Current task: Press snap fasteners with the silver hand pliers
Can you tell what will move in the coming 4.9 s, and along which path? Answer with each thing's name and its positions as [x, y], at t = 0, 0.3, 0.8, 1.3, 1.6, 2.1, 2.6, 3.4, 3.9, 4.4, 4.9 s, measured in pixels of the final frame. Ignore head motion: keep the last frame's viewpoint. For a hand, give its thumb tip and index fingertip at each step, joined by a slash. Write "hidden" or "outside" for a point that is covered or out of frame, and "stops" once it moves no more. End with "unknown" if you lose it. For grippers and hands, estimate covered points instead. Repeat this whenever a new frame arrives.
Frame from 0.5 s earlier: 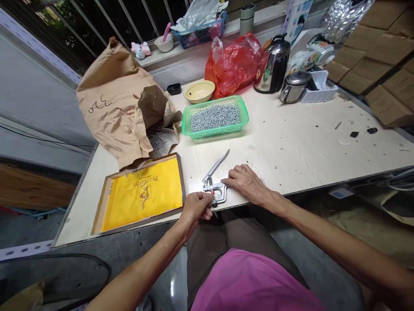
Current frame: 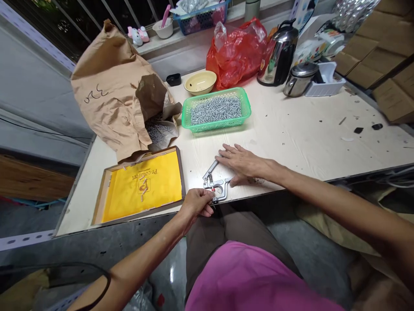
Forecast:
silver hand pliers: [219, 183] [220, 182] [223, 183] [230, 176] [233, 176] [232, 179] [216, 181] [217, 188] [217, 188] [219, 188] [220, 183]
left hand: [218, 193]/[213, 200] [219, 193]/[214, 200] [217, 192]/[214, 200] [233, 183]/[229, 166] [238, 181]/[232, 175] [236, 179]/[230, 175] [249, 195]/[248, 187] [142, 188]/[145, 186] [139, 185]/[142, 182] [142, 185]/[145, 186] [146, 182]/[148, 183]
right hand: [232, 185]/[217, 159] [230, 182]/[222, 164] [232, 183]/[232, 168] [237, 184]/[237, 167] [235, 180]/[238, 172] [233, 178]/[238, 173] [232, 157]/[231, 156] [185, 127]/[179, 121] [230, 181]/[225, 174] [236, 193]/[233, 188] [239, 183]/[233, 183]

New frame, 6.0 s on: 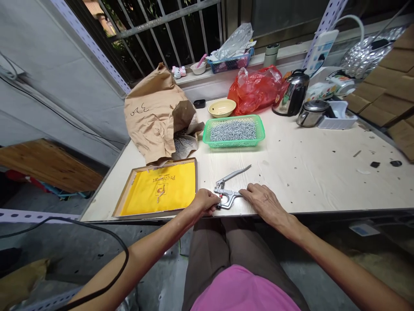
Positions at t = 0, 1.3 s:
silver hand pliers: [230, 194] [233, 203]
left hand: [223, 198]/[218, 203] [227, 218]/[227, 216]
right hand: [249, 196]/[244, 196] [245, 202]/[238, 179]

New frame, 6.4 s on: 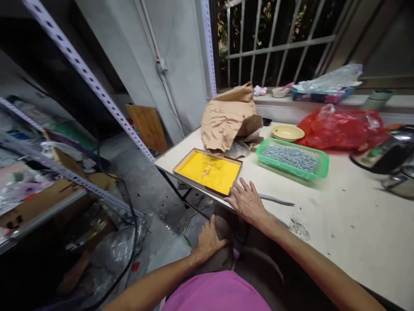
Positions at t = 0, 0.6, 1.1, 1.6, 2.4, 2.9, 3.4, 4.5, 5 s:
silver hand pliers: [272, 206] [272, 206] [272, 206] [272, 206] [272, 206] [261, 204] [259, 205] [285, 205] [262, 208]
left hand: [227, 244]/[213, 217] [218, 235]/[214, 223] unknown
right hand: [226, 202]/[226, 191] [217, 204]/[214, 200] unknown

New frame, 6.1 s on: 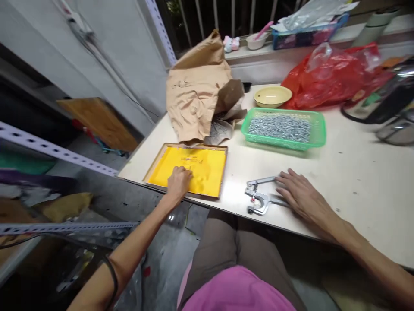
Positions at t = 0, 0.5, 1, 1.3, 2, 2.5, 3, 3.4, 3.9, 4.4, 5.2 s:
silver hand pliers: [265, 198] [265, 196] [264, 192] [265, 193] [263, 196] [263, 198] [263, 196] [263, 200] [265, 199] [276, 198] [270, 192]
left hand: [190, 176]/[190, 177] [191, 173]/[189, 173] [256, 194]/[250, 196] [260, 197]/[253, 200] [256, 203]/[251, 207] [259, 206]/[251, 209] [261, 207]/[251, 209] [258, 207]/[251, 210] [254, 200]/[249, 202] [275, 207]/[281, 186] [270, 200]/[271, 187]
right hand: [279, 191]/[274, 180] [277, 200]/[272, 194] [279, 198]/[272, 195] [279, 198]/[272, 194] [277, 202]/[272, 196] [281, 181]/[275, 176] [281, 178]/[279, 180] [280, 208]/[278, 179] [281, 206]/[276, 186] [285, 211]/[285, 192] [279, 196]/[277, 186]

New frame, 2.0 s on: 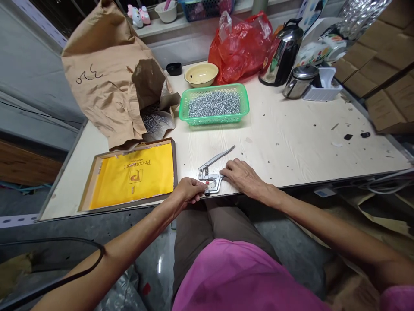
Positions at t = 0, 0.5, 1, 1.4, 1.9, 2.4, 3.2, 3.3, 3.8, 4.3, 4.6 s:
silver hand pliers: [214, 177] [215, 178] [214, 177] [215, 180] [217, 179] [226, 173] [220, 170] [212, 170] [203, 180] [203, 178] [208, 185]
left hand: [209, 186]/[205, 192] [211, 188]/[205, 193] [213, 188]/[204, 194] [211, 189]/[205, 194] [206, 184]/[204, 188] [225, 182]/[226, 162] [220, 178]/[219, 166] [225, 184]/[225, 170] [243, 200]/[237, 180] [223, 196]/[221, 180] [133, 171]/[139, 168]
right hand: [226, 177]/[222, 174] [225, 157]/[221, 155] [225, 155]/[224, 157] [227, 182]/[221, 157] [229, 179]/[222, 164] [233, 182]/[231, 166] [225, 172]/[223, 163] [225, 166]/[223, 160] [204, 180]/[203, 180] [183, 142]/[173, 139] [213, 117]/[209, 108]

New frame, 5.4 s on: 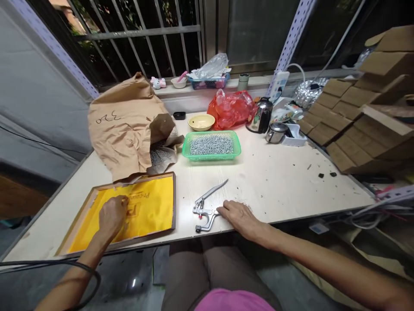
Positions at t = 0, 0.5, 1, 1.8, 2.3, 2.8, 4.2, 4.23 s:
silver hand pliers: [210, 213] [211, 212] [214, 215] [215, 213] [216, 212] [215, 211] [224, 204] [224, 206]
left hand: [127, 200]/[126, 199] [129, 204]/[129, 204] [208, 219]/[204, 223] [213, 221]/[206, 227] [214, 221]/[206, 229] [213, 220]/[205, 229] [226, 212]/[225, 200] [226, 213]/[226, 200]
right hand: [229, 215]/[223, 216] [230, 215]/[223, 215] [233, 214]/[229, 215] [234, 213]/[229, 214] [231, 219]/[222, 191] [229, 214]/[226, 195] [230, 207]/[227, 199] [229, 207]/[227, 199]

